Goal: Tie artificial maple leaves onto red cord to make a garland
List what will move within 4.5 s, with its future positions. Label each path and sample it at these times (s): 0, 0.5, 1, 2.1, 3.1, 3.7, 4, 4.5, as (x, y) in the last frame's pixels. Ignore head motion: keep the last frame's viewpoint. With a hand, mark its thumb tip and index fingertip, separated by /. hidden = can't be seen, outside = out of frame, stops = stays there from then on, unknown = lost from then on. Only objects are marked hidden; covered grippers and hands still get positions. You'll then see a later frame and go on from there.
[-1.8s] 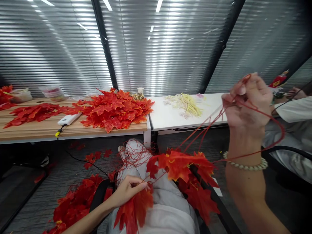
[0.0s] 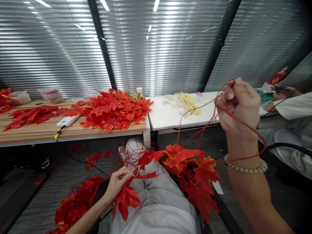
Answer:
red cord: (214, 116) (205, 119) (205, 118) (209, 117) (211, 113) (212, 112) (211, 114) (208, 114)
red maple leaf sprig: (131, 187) (133, 187) (135, 184) (130, 173) (131, 179) (127, 172) (122, 169) (121, 174)
red maple leaf sprig: (171, 157) (176, 160) (175, 159) (175, 160) (168, 147) (168, 144) (166, 145) (174, 155)
red maple leaf garland: (199, 184) (199, 184) (198, 182) (198, 183) (193, 178) (193, 178) (194, 179) (196, 179)
left hand: (133, 174)/(133, 178) (137, 184)/(137, 186) (136, 177)/(131, 188) (125, 173)/(126, 177) (124, 184)/(126, 188) (128, 177)/(124, 182) (121, 171)/(120, 174) (111, 172)/(112, 180)
right hand: (238, 80)/(231, 87) (224, 86)/(221, 91) (229, 84)/(222, 90) (231, 86)/(227, 92) (235, 84)/(231, 90) (235, 84)/(232, 90) (234, 86)/(231, 91) (232, 87)/(229, 93)

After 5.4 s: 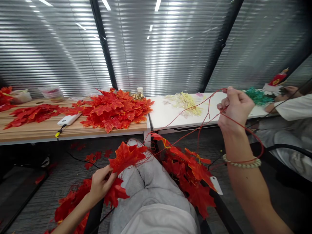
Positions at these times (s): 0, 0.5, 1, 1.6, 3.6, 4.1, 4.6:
red cord: (208, 116) (207, 116) (207, 116) (211, 118) (221, 118) stops
red maple leaf sprig: (120, 170) (119, 170) (120, 165) (122, 168) hidden (134, 174) (135, 173)
red maple leaf sprig: (167, 146) (168, 150) (164, 147) (163, 151) (184, 160) stops
left hand: (114, 169)/(113, 177) (121, 174)/(122, 178) (125, 166)/(122, 172) (124, 162)/(119, 170) unknown
right hand: (230, 89)/(227, 93) (229, 89)/(227, 94) (229, 89)/(227, 94) (235, 89)/(232, 95) (253, 85)/(251, 94) stops

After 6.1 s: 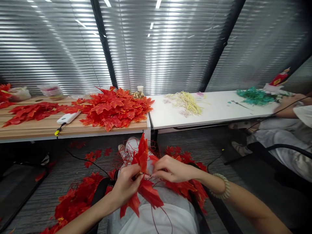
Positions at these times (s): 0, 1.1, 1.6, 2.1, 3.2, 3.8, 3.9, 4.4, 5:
red cord: (154, 183) (149, 170) (148, 168) (145, 160) (172, 131) (162, 131) (158, 136) (155, 148) (151, 152)
red maple leaf sprig: (141, 179) (122, 117) (112, 84) hidden hidden hidden hidden hidden hidden
red maple leaf sprig: hidden hidden hidden hidden (145, 161) (151, 164) (155, 169) (165, 177) (175, 182)
red maple leaf garland: (189, 182) (189, 182) (189, 182) (189, 182) (196, 174) (192, 174) (192, 173) (185, 171) (189, 168)
left hand: (146, 174)/(147, 179) (123, 106)/(119, 112) (119, 95)/(121, 92) (134, 125)/(136, 117) (123, 159)/(124, 162) (117, 160)/(125, 155) (119, 167)/(118, 171) (159, 185)/(162, 176) (166, 192)/(168, 182)
right hand: (154, 176)/(156, 181) (160, 170)/(166, 177) (159, 167)/(165, 174) (154, 156)/(157, 162) (207, 85)/(201, 78) (194, 100)/(192, 97) (188, 108)/(184, 104) (170, 114)/(167, 112) (167, 116)/(162, 112)

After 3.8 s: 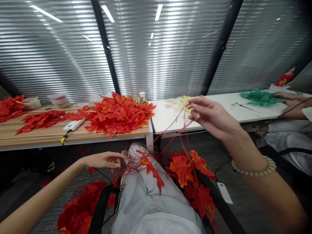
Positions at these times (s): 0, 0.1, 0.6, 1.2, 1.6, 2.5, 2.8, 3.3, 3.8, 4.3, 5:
red cord: (163, 136) (159, 142) (157, 154) (153, 158) (148, 165) (146, 164) (145, 166) (143, 169) (141, 166) (141, 159) (144, 160)
red maple leaf sprig: (152, 170) (156, 176) (169, 185) (179, 190) (173, 190) (161, 197) (164, 202) (159, 211) (159, 208) (158, 174) (150, 191)
left hand: (119, 166)/(127, 161) (122, 173)/(121, 178) (163, 193)/(165, 183) (169, 201)/(172, 190) (158, 179)/(158, 191) (153, 174)/(150, 182) (152, 177)/(148, 187) (143, 176)/(135, 185) (134, 168)/(128, 178) (143, 156)/(143, 162) (150, 157)/(153, 162)
right hand: (193, 106)/(191, 103) (187, 114)/(183, 110) (170, 121)/(166, 119) (167, 121)/(162, 118) (165, 151)/(158, 149) (154, 181)/(152, 182) (154, 186)/(154, 186) (154, 197)/(157, 200) (160, 175)/(156, 175) (148, 153)/(141, 153) (159, 148)/(154, 140)

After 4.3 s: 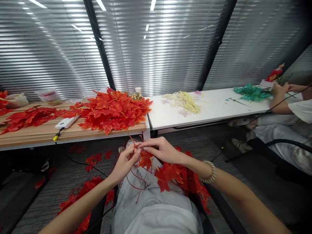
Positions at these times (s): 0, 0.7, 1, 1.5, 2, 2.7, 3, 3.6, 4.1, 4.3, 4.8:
red cord: (138, 155) (142, 156) (142, 157) (142, 156) (134, 155) (129, 151) (131, 156) (134, 160) (139, 162) (139, 162) (140, 158)
red maple leaf sprig: (156, 169) (148, 186) (151, 185) (149, 182) (149, 180) (153, 174) (154, 175) (149, 188) (147, 190) (145, 188) (145, 185)
left hand: (141, 151)/(141, 158) (147, 153)/(151, 157) (146, 149)/(150, 151) (144, 147)/(148, 149) (130, 142)/(134, 144) (121, 139)/(125, 142) (124, 141)/(127, 144) (137, 151)/(138, 157) (148, 149)/(150, 156) (146, 146)/(149, 151) (151, 147)/(153, 153)
right hand: (145, 149)/(138, 149) (156, 144)/(151, 136) (154, 165)/(147, 152) (166, 170)/(163, 166) (161, 170)/(163, 175) (167, 175)/(171, 180) (167, 171)/(173, 177) (163, 168)/(162, 171) (155, 167)/(154, 164) (154, 166)/(153, 165) (147, 170)/(145, 168)

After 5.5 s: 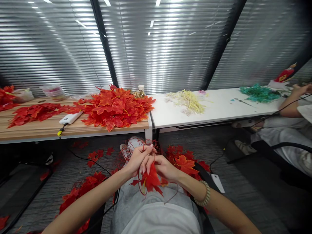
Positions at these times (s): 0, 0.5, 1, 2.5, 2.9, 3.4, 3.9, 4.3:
red cord: (141, 153) (142, 153) (141, 153) (137, 156) (136, 162) (139, 165) (139, 156) (139, 155)
red maple leaf sprig: (150, 179) (151, 177) (151, 174) (158, 163) (161, 155) (165, 152) (160, 158) (162, 158)
left hand: (154, 145)/(155, 152) (152, 148)/(152, 151) (148, 146)/(149, 149) (143, 143)/(143, 150) (148, 150)/(145, 156) (150, 151)/(148, 158) (153, 154)/(153, 160) (156, 159)/(154, 164)
right hand: (148, 169)/(149, 176) (154, 171)/(158, 184) (160, 167)/(148, 158) (168, 163)/(169, 173) (172, 152)/(162, 158) (177, 144)/(170, 147) (170, 146)/(162, 149) (175, 151)/(165, 156)

